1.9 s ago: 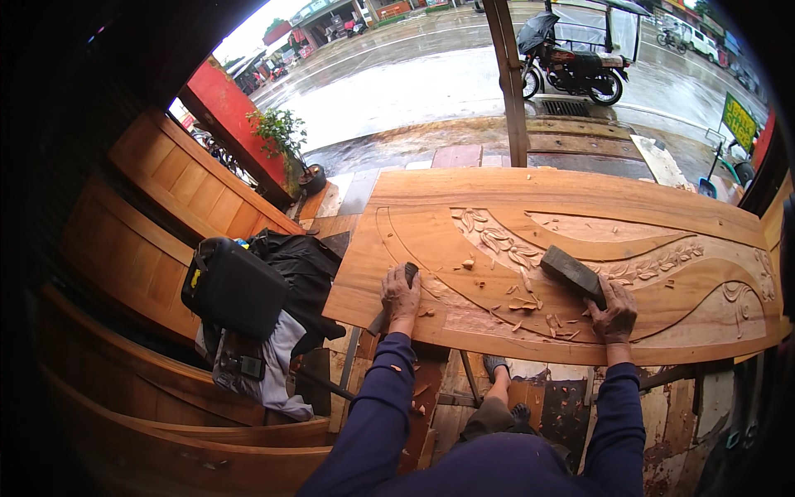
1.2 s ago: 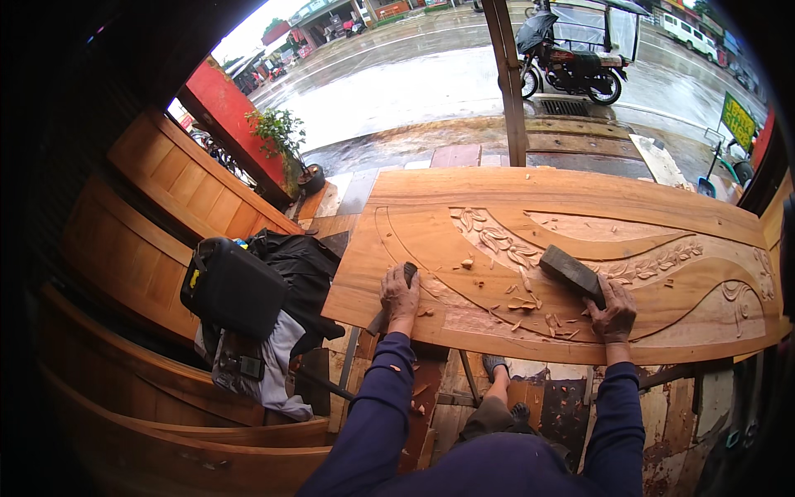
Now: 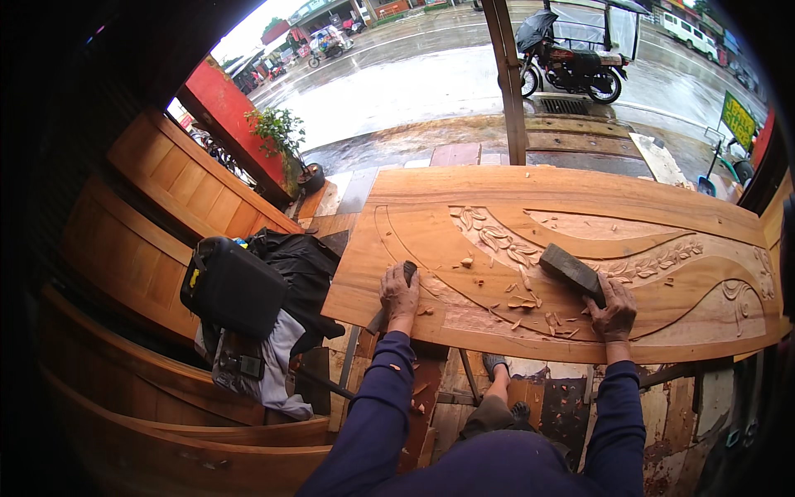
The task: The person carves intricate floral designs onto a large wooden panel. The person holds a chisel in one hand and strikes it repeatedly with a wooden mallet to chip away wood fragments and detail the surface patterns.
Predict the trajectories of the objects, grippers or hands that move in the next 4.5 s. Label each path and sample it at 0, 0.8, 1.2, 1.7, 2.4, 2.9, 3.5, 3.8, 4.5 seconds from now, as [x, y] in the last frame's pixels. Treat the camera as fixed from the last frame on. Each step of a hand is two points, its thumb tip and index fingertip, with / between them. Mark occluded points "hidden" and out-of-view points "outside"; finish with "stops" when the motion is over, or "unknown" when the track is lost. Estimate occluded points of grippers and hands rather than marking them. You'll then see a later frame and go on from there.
wood-handled flat chisel: hidden [393, 299] [392, 300] [392, 300] [384, 297] [371, 281] [388, 312] [395, 306] [399, 305]
dark wooden block mallet: hidden [575, 274] [575, 274] [575, 275] [576, 276] [577, 281] [583, 280] [553, 249] [303, 303]

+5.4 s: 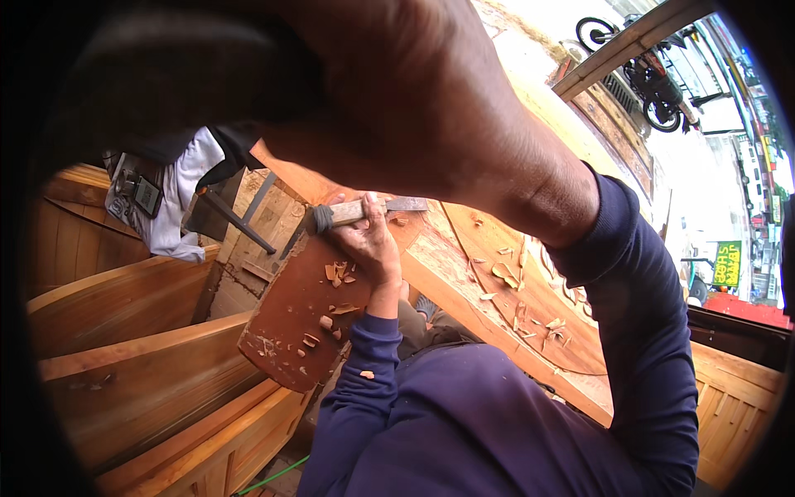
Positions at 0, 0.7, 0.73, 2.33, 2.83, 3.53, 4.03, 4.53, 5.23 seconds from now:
wood-handled flat chisel: [366, 210] [371, 206] [370, 205] [346, 207] [348, 203] [357, 200] [363, 198] [391, 194] [356, 215]
dark wooden block mallet: [174, 87] [313, 204] [309, 207] [525, 219] [444, 40] [267, 208] [190, 209] [318, 195] [141, 130]
left hand: [365, 200]/[337, 198] [384, 197]/[358, 197] [383, 196]/[356, 197] [343, 197]/[312, 196] [351, 194]/[322, 192] [361, 190]/[337, 187] [371, 189]/[346, 187] [378, 192]/[359, 185] [361, 205]/[338, 205]
right hand: [274, 111]/[164, 48] [339, 168]/[310, 188] [329, 164]/[292, 188] [520, 271]/[543, 222] [369, 109]/[404, 3] [297, 162]/[259, 191] [267, 167]/[210, 201] [349, 160]/[296, 185] [220, 139]/[97, 126]

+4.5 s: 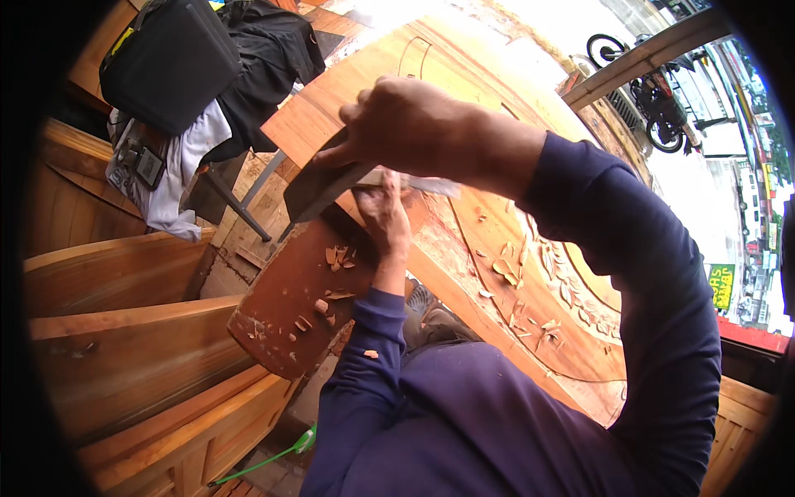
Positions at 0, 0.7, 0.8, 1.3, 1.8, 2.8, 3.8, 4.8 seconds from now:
wood-handled flat chisel: [400, 181] [363, 199] [367, 199] [372, 196] [375, 197] [376, 200] [384, 193] [369, 180]
dark wooden block mallet: [330, 171] [177, 58] [187, 161] [311, 197] [264, 188] [202, 143] [325, 198] [217, 105]
left hand: [388, 178]/[368, 171] [370, 190]/[345, 188] [373, 189]/[347, 186] [373, 189]/[345, 184] [380, 186]/[354, 184] [379, 188]/[360, 191] [388, 187]/[363, 185] [380, 170]/[349, 168]
right hand: [366, 140]/[309, 158] [251, 87]/[136, 39] [307, 138]/[236, 126] [343, 155]/[302, 181] [317, 140]/[257, 175] [314, 110]/[218, 115] [372, 164]/[323, 176] [338, 97]/[241, 75]

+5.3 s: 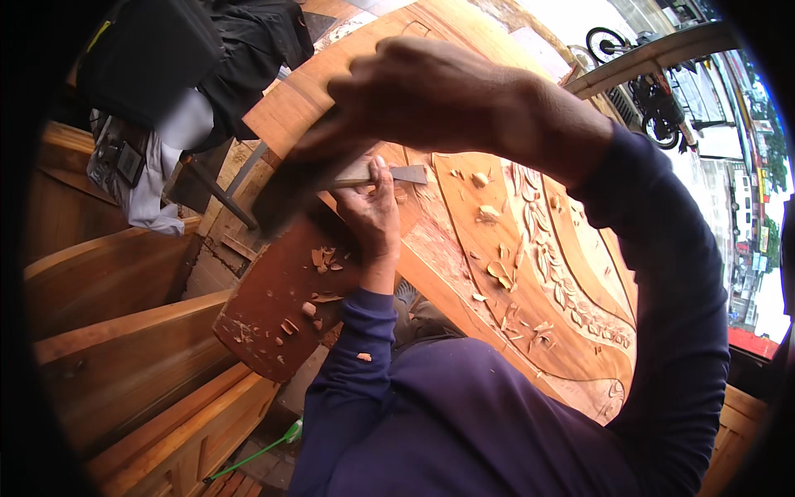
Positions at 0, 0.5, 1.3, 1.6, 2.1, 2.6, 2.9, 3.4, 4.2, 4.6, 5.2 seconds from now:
wood-handled flat chisel: [366, 175] [373, 176] [364, 159] [362, 124] [389, 94] [348, 107] [352, 99] [466, 101] [477, 122] stops
dark wooden block mallet: [306, 171] [276, 167] [541, 261] [546, 276] [579, 236] [603, 142] [580, 158] [589, 230] [612, 143] [618, 147] [548, 128]
left hand: [376, 163]/[342, 156] [382, 165]/[351, 159] [348, 125]/[360, 123] [352, 91]/[354, 86] [384, 47]/[385, 60] [317, 63]/[328, 68] [326, 58]/[337, 63] [499, 73]/[498, 85] [514, 105]/[510, 122] [510, 111]/[506, 125] [503, 114]/[501, 128]
right hand: [346, 111]/[276, 144] [347, 118]/[283, 151] [509, 303]/[530, 275] [510, 311]/[528, 297] [536, 270]/[563, 252] [546, 182]/[577, 164] [524, 200]/[556, 180] [547, 254]/[577, 240] [575, 149]/[599, 130] [576, 149]/[593, 138] [544, 175]/[564, 135]

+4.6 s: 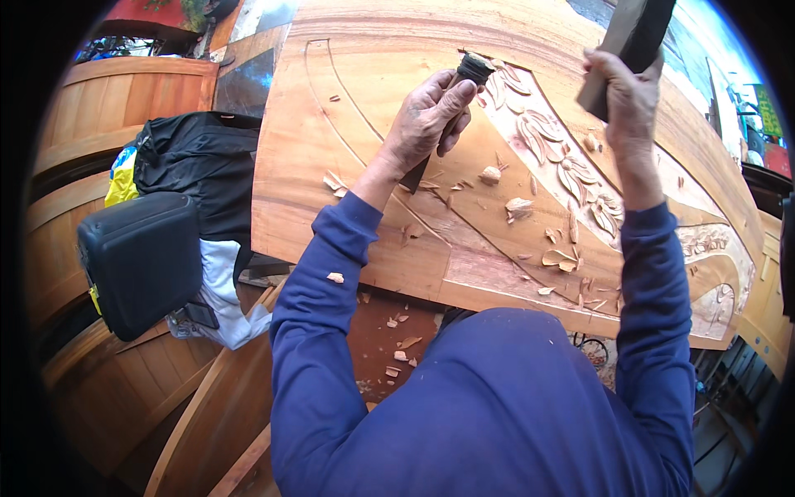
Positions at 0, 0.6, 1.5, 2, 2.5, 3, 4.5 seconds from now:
wood-handled flat chisel: [442, 123] [442, 129] [419, 125] [402, 115] [416, 119] [421, 132] [426, 126]
dark wooden block mallet: [631, 43] [533, 66] [570, 79] [602, 29] [538, 18] [458, 48] [603, 53]
left hand: [470, 86]/[481, 94] [464, 96]/[478, 102] [426, 80]/[446, 72] [397, 64]/[416, 63] [417, 67]/[435, 69] [433, 75]/[449, 85] [441, 84]/[463, 87]
right hand: [581, 72]/[594, 43] [561, 128]/[555, 65] [559, 151]/[585, 84] [561, 22]/outside [512, 35]/outside [526, 75]/[498, 19] [563, 104]/[586, 45]

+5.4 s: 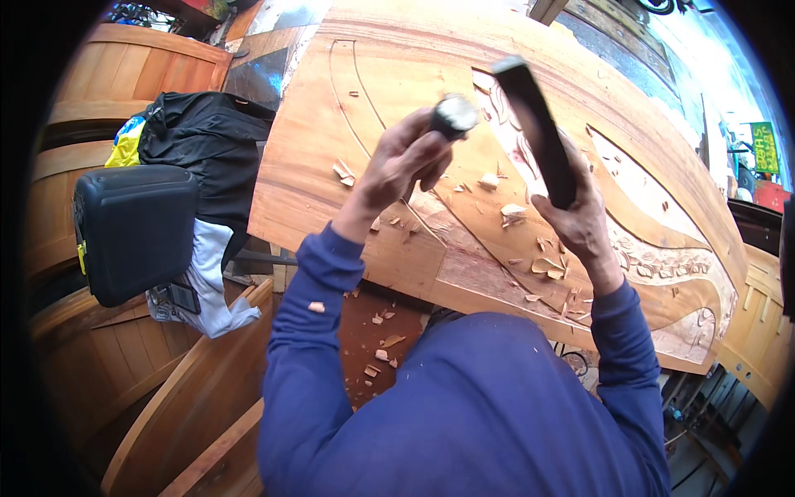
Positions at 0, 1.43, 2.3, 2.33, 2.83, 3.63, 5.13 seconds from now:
wood-handled flat chisel: [430, 152] [433, 321] [385, 149] [390, 142] [369, 134] [367, 144] [378, 155]
dark wooden block mallet: [537, 130] [644, 222] [641, 221] [641, 220] [609, 104] [434, 5] [395, 4]
left hand: [442, 132]/[460, 130] [459, 315]/[475, 269] [374, 106]/[400, 105] [380, 94]/[405, 97] [344, 84]/[368, 96] [342, 98]/[356, 103] [351, 110]/[365, 121]
right hand: [541, 198]/[562, 137] [620, 236]/[636, 219] [621, 241]/[631, 226] [622, 242]/[631, 226] [575, 160]/[602, 121] [413, 33]/[333, 18] [345, 30]/outside

